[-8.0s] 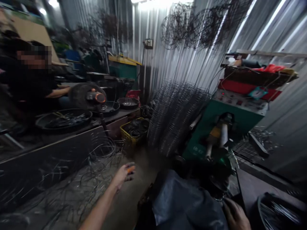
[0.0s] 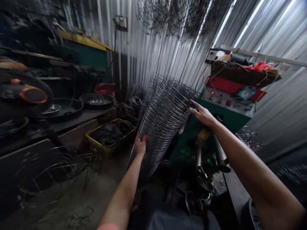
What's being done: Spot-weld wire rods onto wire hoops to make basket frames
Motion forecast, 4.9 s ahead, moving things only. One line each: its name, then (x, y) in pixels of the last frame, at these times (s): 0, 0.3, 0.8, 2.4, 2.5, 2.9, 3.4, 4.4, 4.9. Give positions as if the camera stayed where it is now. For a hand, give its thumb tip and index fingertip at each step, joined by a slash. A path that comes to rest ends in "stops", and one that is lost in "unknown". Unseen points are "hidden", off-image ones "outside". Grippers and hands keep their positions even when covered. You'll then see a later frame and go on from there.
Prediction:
tall stack of nested wire frames: (159, 123) (160, 126) (162, 133) stops
wire basket frame: hidden hidden hidden (192, 97) (202, 45) (219, 199) outside outside outside
right hand: (188, 108)/(188, 101) (212, 172)/(208, 170) outside unknown

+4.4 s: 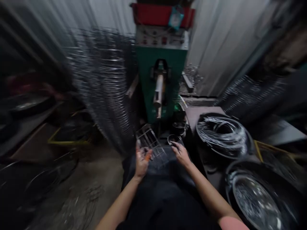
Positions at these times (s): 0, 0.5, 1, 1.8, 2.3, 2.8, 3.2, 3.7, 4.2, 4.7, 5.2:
wire basket frame: (151, 146) (149, 152) (157, 160) (157, 136) (156, 141) (158, 149) (149, 141) (147, 130) (149, 130) (151, 129) (152, 129)
bunch of bent wire rods: hidden hidden hidden hidden (245, 136) outside (212, 131) (178, 126) (172, 123) (171, 121) (171, 120)
left hand: (151, 150)/(140, 139) (146, 156)/(138, 146) (157, 170)/(151, 158) (158, 137)/(153, 135) (158, 141)/(153, 140) (158, 146)/(155, 141) (152, 134)/(150, 132) (148, 123)/(147, 123) (150, 122)/(149, 124) (152, 121)/(151, 123) (153, 121)/(152, 122)
right hand: (173, 147)/(172, 144) (182, 147)/(182, 147) (169, 177)/(167, 174) (240, 133)/(246, 134) (247, 137)/(247, 137) outside (229, 118)/(225, 121) (187, 126)/(186, 125) (179, 123)/(178, 124) (177, 120)/(175, 121) (177, 119)/(175, 120)

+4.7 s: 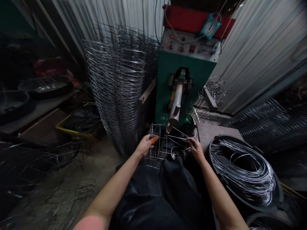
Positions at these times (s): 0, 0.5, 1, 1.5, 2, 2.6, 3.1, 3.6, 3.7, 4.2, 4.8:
right hand: (188, 140)/(186, 140) (189, 139)/(186, 139) (189, 137)/(187, 137) (199, 157)/(198, 154) (194, 143)/(192, 144) (192, 145)/(191, 143) (191, 143)/(190, 142) (190, 141)/(189, 140) (189, 140)/(189, 140) (187, 143)/(187, 142) (195, 149)/(194, 146)

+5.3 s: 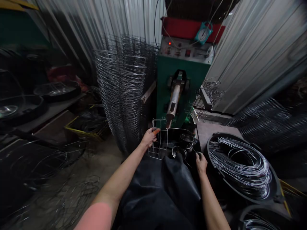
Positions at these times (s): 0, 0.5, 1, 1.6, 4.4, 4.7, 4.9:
wire basket frame: (158, 139) (160, 139) (158, 138) (158, 136) hidden (164, 158) (157, 163)
bunch of bent wire rods: (183, 135) (181, 133) (177, 132) (176, 130) hidden (185, 158) (181, 156)
right hand: (196, 154)/(195, 153) (184, 140)/(183, 140) (179, 134)/(178, 134) (179, 130)/(178, 131) unknown

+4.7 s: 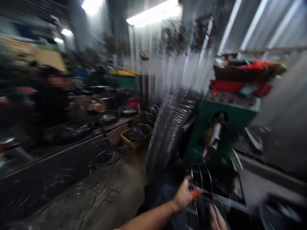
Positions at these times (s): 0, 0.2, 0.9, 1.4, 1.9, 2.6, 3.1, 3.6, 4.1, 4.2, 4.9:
wire basket frame: (201, 190) (193, 193) (191, 192) (191, 176) (194, 174) (195, 172) (195, 171) (195, 168) (195, 166) (194, 166) (194, 169)
bunch of bent wire rods: (225, 201) (221, 196) (214, 194) (209, 179) (209, 174) (210, 171) (212, 171) (211, 168) (211, 166) (210, 166) (212, 169)
left hand: (201, 191)/(193, 177) (197, 189)/(189, 175) (194, 186)/(186, 173) (194, 170)/(187, 161) (197, 166)/(190, 159) (197, 162)/(191, 156) (197, 161)/(192, 158) (197, 159)/(192, 156) (196, 156)/(192, 154) (197, 156)/(192, 153) (197, 159)/(192, 156)
right hand: (207, 202)/(200, 194) (205, 200)/(198, 201) (226, 192)/(225, 188) (212, 178)/(210, 178) (211, 170)/(208, 170) (212, 165)/(209, 165) (214, 169)/(214, 168) (213, 168)/(215, 171) (212, 164)/(214, 168) (212, 164)/(214, 167) (214, 168)/(215, 172)

